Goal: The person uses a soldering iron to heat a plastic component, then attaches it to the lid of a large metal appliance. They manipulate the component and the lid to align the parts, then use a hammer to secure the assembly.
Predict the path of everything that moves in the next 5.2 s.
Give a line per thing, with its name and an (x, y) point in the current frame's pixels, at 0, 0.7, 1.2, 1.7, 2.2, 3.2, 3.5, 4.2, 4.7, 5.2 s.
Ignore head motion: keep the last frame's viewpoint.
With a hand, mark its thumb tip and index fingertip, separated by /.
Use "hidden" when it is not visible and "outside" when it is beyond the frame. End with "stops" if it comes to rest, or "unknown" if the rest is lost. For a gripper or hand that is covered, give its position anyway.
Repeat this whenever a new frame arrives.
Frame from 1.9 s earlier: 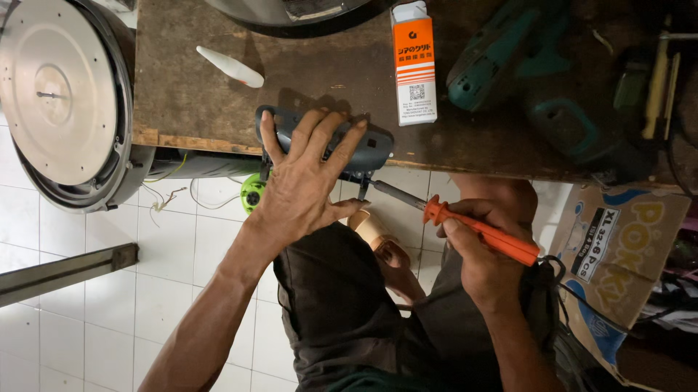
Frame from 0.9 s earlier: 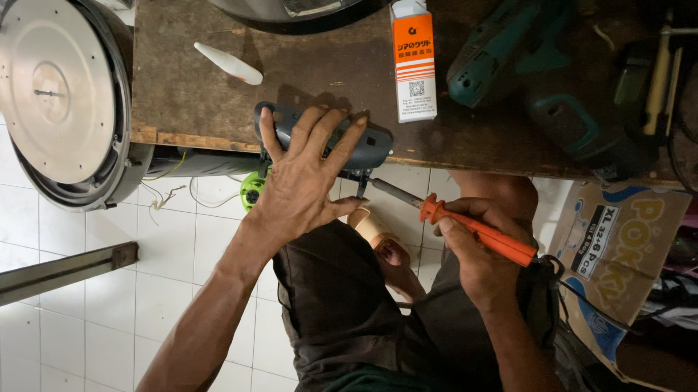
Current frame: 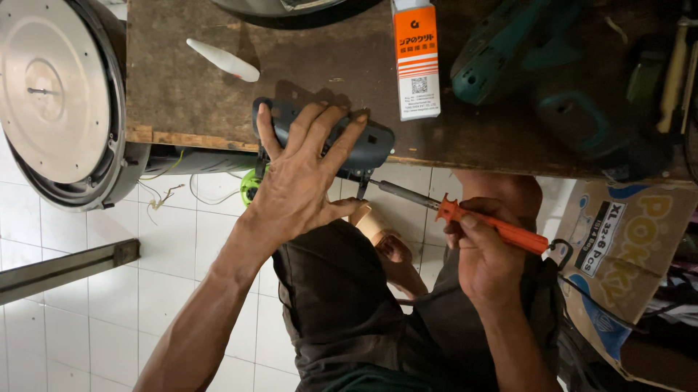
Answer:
orange-handled soldering iron: (458, 213) (454, 213) (455, 208) (455, 208) (455, 208) (501, 237) (497, 245) (424, 221) (444, 265) (383, 291)
dark grey plastic component: (324, 137) (324, 137) (323, 137) (323, 137) (323, 137) (319, 140) (303, 143) (315, 141) (327, 150) (304, 245)
left hand: (378, 210)/(361, 121) (377, 210)/(361, 120) (380, 209)/(360, 120) (377, 208)/(361, 119) (375, 209)/(361, 120) (370, 209)/(352, 121) (368, 200)/(330, 118) (312, 141)/(308, 113) (342, 187)/(308, 115) (315, 257)/(236, 197)
right hand: (468, 218)/(466, 212) (460, 217)/(461, 207) (462, 211)/(457, 203) (463, 211)/(458, 202) (456, 210)/(454, 200) (520, 249)/(510, 227) (512, 269)/(512, 240) (407, 252)/(417, 219) (420, 297)/(416, 268) (337, 335)/(367, 304)

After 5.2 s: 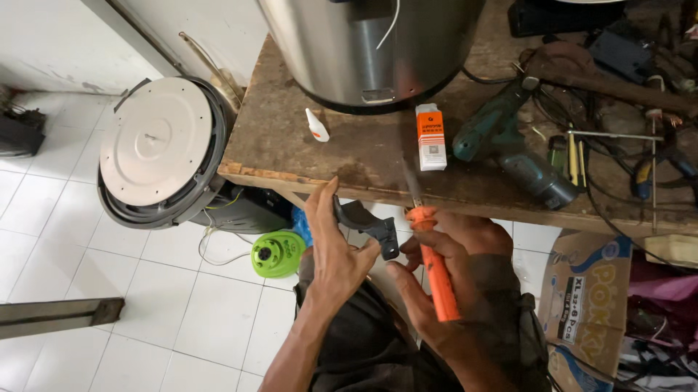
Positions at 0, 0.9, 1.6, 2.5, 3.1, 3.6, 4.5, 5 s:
orange-handled soldering iron: (425, 231) (431, 229) (463, 225) (453, 223) (459, 230) (436, 221) (423, 214) (421, 211)
dark grey plastic component: (365, 223) (371, 225) (382, 253) (372, 253) (352, 222) stops
left hand: (367, 239)/(336, 181) (386, 237)/(338, 194) (360, 248)/(372, 251) (376, 235)/(351, 212) (364, 216)/(348, 196) (367, 211)/(339, 198) stops
right hand: (392, 269)/(416, 238) (399, 254)/(418, 239) (437, 255)/(459, 230) (440, 255)/(455, 225) (463, 235)/(464, 229) (437, 223)/(439, 216) (422, 214)/(426, 208) (419, 211)/(425, 205)

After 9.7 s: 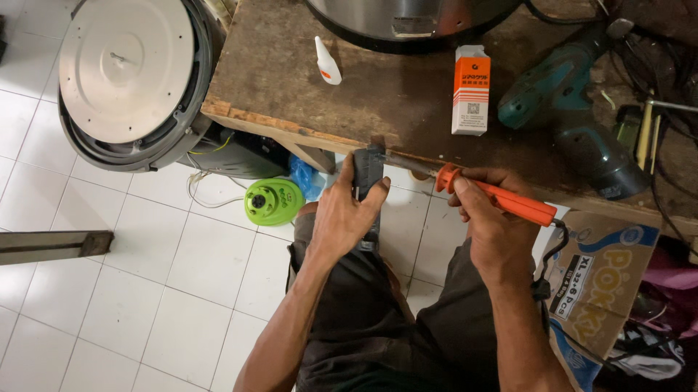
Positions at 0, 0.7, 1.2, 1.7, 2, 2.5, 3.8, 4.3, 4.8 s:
orange-handled soldering iron: (459, 183) (460, 183) (459, 183) (448, 185) (448, 185) (463, 184) (466, 170) stops
right hand: (460, 181)/(462, 179) (460, 179)/(464, 175) (457, 179)/(463, 181) (443, 181)/(453, 179) (443, 181)/(453, 177) (464, 178)/(467, 175) (459, 163)/(455, 168) (468, 166)/(469, 165) (464, 164)/(465, 162)

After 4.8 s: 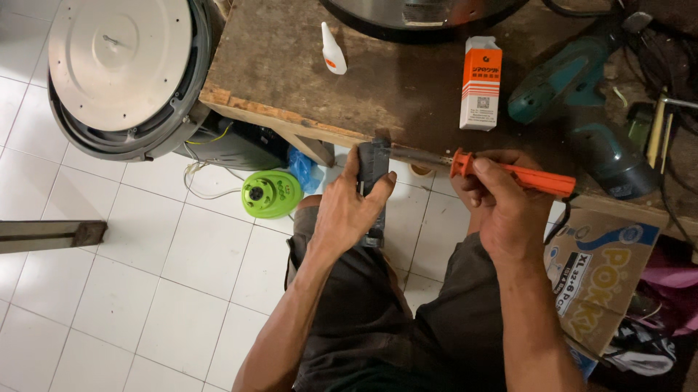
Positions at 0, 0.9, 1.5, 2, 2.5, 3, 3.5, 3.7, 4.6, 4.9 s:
dark grey plastic component: (373, 184) (373, 184) (374, 184) (373, 183) (373, 184) (373, 183) (372, 183) (373, 183) (373, 187) (351, 197)
left hand: (394, 170)/(355, 146) (398, 171)/(356, 146) (397, 173)/(357, 148) (395, 173)/(356, 149) (395, 173)/(356, 148) (395, 171)/(355, 146) (395, 173)/(356, 148) (395, 172)/(356, 147) (386, 186)/(363, 155) (361, 203)/(342, 153)
right hand: (473, 160)/(473, 158) (476, 164)/(477, 163) (465, 161)/(467, 160) (487, 162)/(488, 163) (467, 161)/(466, 163) (477, 159)/(474, 163) (472, 160)/(472, 161) (475, 159)/(474, 160) (493, 159)/(494, 168) (424, 159)/(441, 117)

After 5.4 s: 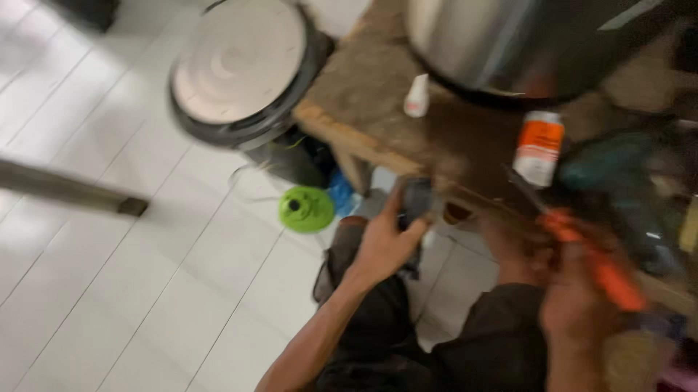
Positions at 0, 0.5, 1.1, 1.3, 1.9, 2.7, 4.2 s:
orange-handled soldering iron: (567, 231) (483, 219) (494, 227) (504, 232) (497, 242) (514, 255) (538, 215)
dark grey plastic component: (414, 216) (421, 203) (449, 208) (459, 213) (460, 217) (492, 219) (442, 238)
left hand: (426, 218)/(407, 175) (461, 218)/(384, 176) (421, 228)/(418, 197) (438, 244)/(434, 208) (424, 236)/(427, 217) (431, 230)/(434, 212) (439, 245)/(426, 237)
right hand: (570, 241)/(567, 225) (456, 247)/(473, 214) (471, 253)/(481, 230) (480, 256)/(496, 232) (473, 259)/(476, 248) (496, 274)/(493, 265) (501, 239)/(518, 226)

